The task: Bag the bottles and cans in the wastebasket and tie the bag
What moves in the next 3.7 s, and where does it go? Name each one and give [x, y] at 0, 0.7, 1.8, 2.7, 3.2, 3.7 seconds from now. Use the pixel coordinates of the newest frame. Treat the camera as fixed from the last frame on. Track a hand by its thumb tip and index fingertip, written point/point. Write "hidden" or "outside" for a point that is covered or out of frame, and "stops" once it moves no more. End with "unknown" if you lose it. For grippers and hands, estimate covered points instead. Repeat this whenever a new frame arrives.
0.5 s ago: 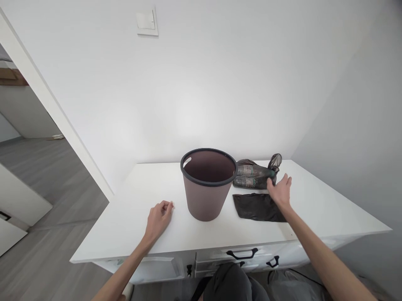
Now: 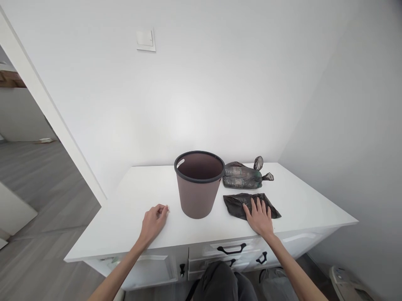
empty black bin liner: [250, 205] [252, 207] [252, 207] [228, 245] [214, 281] [206, 273]
left hand: [168, 206]/[168, 214] [172, 212]/[171, 220] [173, 212]/[172, 219] [181, 220]/[180, 229] [204, 250]/[205, 261] [158, 211]/[161, 215]
right hand: [245, 209]/[253, 200] [245, 210]/[253, 200] [245, 209]/[252, 200] [231, 239]/[227, 225] [230, 269]/[230, 233] [243, 294]/[247, 262]

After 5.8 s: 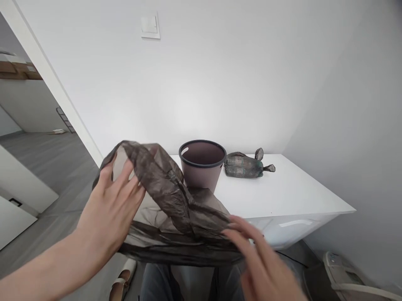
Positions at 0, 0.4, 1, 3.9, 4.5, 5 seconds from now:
mauve wastebasket with dark rim: [203, 166] [203, 166] [203, 166] [212, 178] [282, 180] [287, 178]
empty black bin liner: [170, 209] [168, 99] [219, 156] [213, 175] [283, 179] [287, 177]

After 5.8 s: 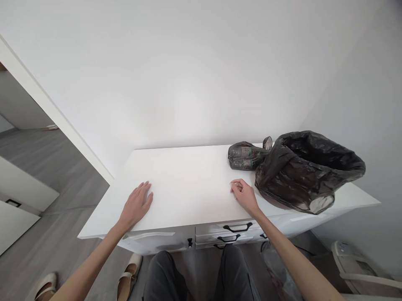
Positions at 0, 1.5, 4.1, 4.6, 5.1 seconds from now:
translucent black bag of bottles and cans: [245, 156] [245, 156] hidden [235, 159] [233, 160]

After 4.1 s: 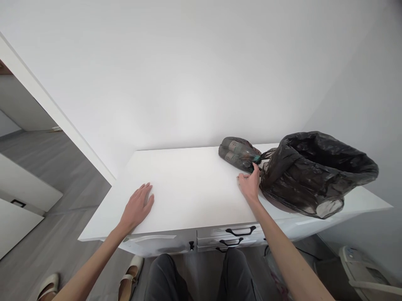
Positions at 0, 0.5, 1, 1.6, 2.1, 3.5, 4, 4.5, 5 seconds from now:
translucent black bag of bottles and cans: hidden [237, 160] [236, 162] [235, 163] [228, 174] [236, 181] [231, 189] [217, 195] [215, 193]
left hand: [153, 197]/[153, 187] [153, 197]/[152, 187] [152, 197]/[152, 187] [150, 198]/[151, 189] [150, 200]/[151, 190] [208, 176]/[207, 179] [201, 170]/[200, 172] [181, 166]/[179, 165] [205, 211]/[207, 209]

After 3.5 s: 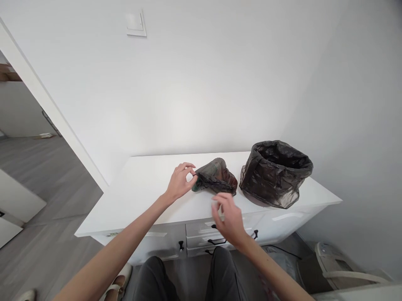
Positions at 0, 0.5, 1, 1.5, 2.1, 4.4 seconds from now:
translucent black bag of bottles and cans: [215, 177] [212, 184] [202, 190] [200, 189] [196, 191] [189, 187]
left hand: [194, 175]/[194, 177] [189, 170]/[188, 172] [173, 167]/[171, 167] [191, 203]/[194, 203] [177, 202]/[180, 199] unknown
right hand: [217, 202]/[216, 191] [206, 209]/[205, 199] [209, 226]/[209, 225] [194, 228]/[195, 224] [196, 215]/[199, 216] [194, 204]/[193, 206]

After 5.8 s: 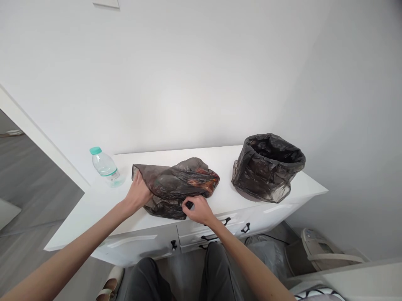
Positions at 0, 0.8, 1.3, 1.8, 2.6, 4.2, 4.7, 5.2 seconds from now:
translucent black bag of bottles and cans: [178, 187] [174, 192] [173, 191] [174, 191] [185, 190] [189, 190] [182, 198] [182, 198]
clear bottle with teal cap: [142, 184] [79, 184] [96, 183] stops
orange drink can: hidden hidden hidden hidden [199, 181] hidden [78, 219] [85, 209]
left hand: [155, 186]/[160, 180] [65, 169]/[42, 184] [94, 170]/[71, 181] [141, 208]/[144, 210] [185, 178]/[195, 164] unknown
right hand: [184, 206]/[182, 208] [183, 206]/[182, 208] [184, 205]/[183, 208] [183, 205]/[183, 207] [208, 195]/[209, 185] [214, 187]/[215, 190] stops

